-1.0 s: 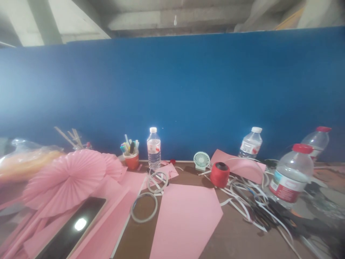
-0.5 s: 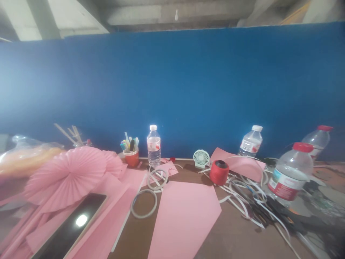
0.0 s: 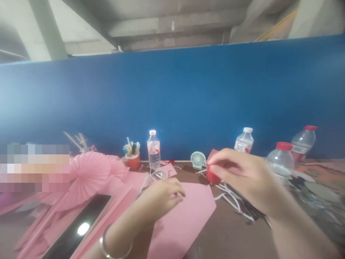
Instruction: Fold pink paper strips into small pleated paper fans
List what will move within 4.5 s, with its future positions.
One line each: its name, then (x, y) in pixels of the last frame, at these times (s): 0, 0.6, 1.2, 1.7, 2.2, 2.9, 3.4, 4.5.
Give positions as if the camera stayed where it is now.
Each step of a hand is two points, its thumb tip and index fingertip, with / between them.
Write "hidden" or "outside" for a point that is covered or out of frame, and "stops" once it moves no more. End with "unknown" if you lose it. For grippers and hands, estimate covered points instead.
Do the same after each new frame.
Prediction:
pink paper sheet: (182, 216) (182, 216) (182, 216) (182, 216) (181, 212) (196, 185) (184, 171) (180, 184)
left hand: (184, 199)/(187, 199) (202, 234)/(209, 214) (193, 224)/(194, 204) (196, 224)/(193, 201) (194, 225)/(193, 199) (176, 177)/(174, 168) (158, 165)/(156, 158) (154, 164)/(155, 161)
right hand: (207, 170)/(205, 174) (211, 214)/(206, 201) (207, 212)/(201, 184) (205, 211)/(201, 180) (208, 201)/(198, 190) (232, 167)/(224, 165) (221, 157)/(218, 152) (225, 150)/(225, 153)

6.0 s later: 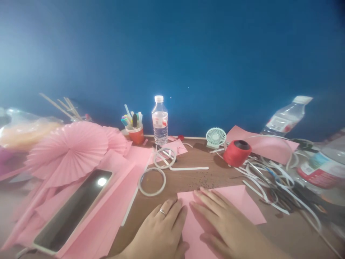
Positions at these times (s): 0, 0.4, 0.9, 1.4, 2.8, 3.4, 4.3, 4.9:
pink paper sheet: (213, 222) (211, 214) (212, 213) (211, 220) (201, 227) (203, 246) (208, 211) (213, 232)
left hand: (180, 243)/(187, 208) (185, 233)/(185, 204) (184, 231)/(184, 204) (179, 228)/(183, 204) (176, 212)/(183, 212) (184, 212)/(186, 212) (134, 191)/(127, 164) (178, 221)/(178, 212)
right hand: (205, 238)/(192, 204) (204, 233)/(192, 202) (204, 232)/(194, 202) (201, 229)/(188, 219) (215, 207)/(204, 200) (204, 206)/(201, 212) (237, 194)/(219, 181) (224, 197)/(216, 176)

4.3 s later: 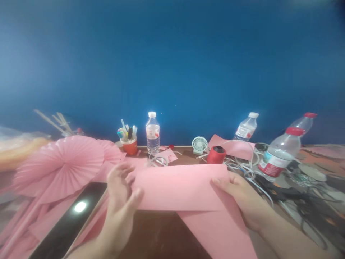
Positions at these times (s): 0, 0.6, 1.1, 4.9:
pink paper sheet: (194, 196) (201, 219) (208, 218) (189, 199)
left hand: (142, 184)/(134, 167) (173, 216)/(173, 210) unknown
right hand: (211, 180)/(201, 175) (208, 190)/(201, 175) (186, 239)/(173, 220) (195, 216)/(182, 208)

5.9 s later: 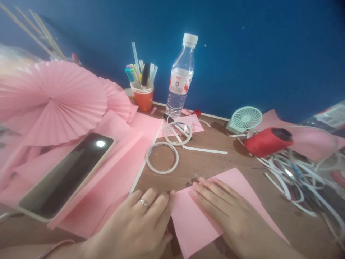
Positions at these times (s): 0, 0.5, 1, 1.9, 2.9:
left hand: (169, 228)/(165, 214) (169, 224)/(177, 212) (169, 228)/(176, 208) (173, 226)/(184, 207) (177, 230)/(185, 205)
right hand: (218, 218)/(194, 194) (208, 227)/(194, 195) (210, 217)/(194, 195) stops

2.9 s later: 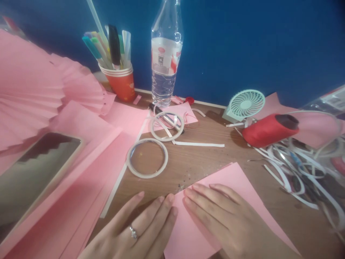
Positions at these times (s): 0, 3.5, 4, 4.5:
pink paper sheet: (218, 214) (201, 216) (201, 214) (199, 216)
right hand: (208, 227)/(186, 202) (208, 221)/(197, 191) (210, 218)/(197, 188) (218, 224)/(203, 184)

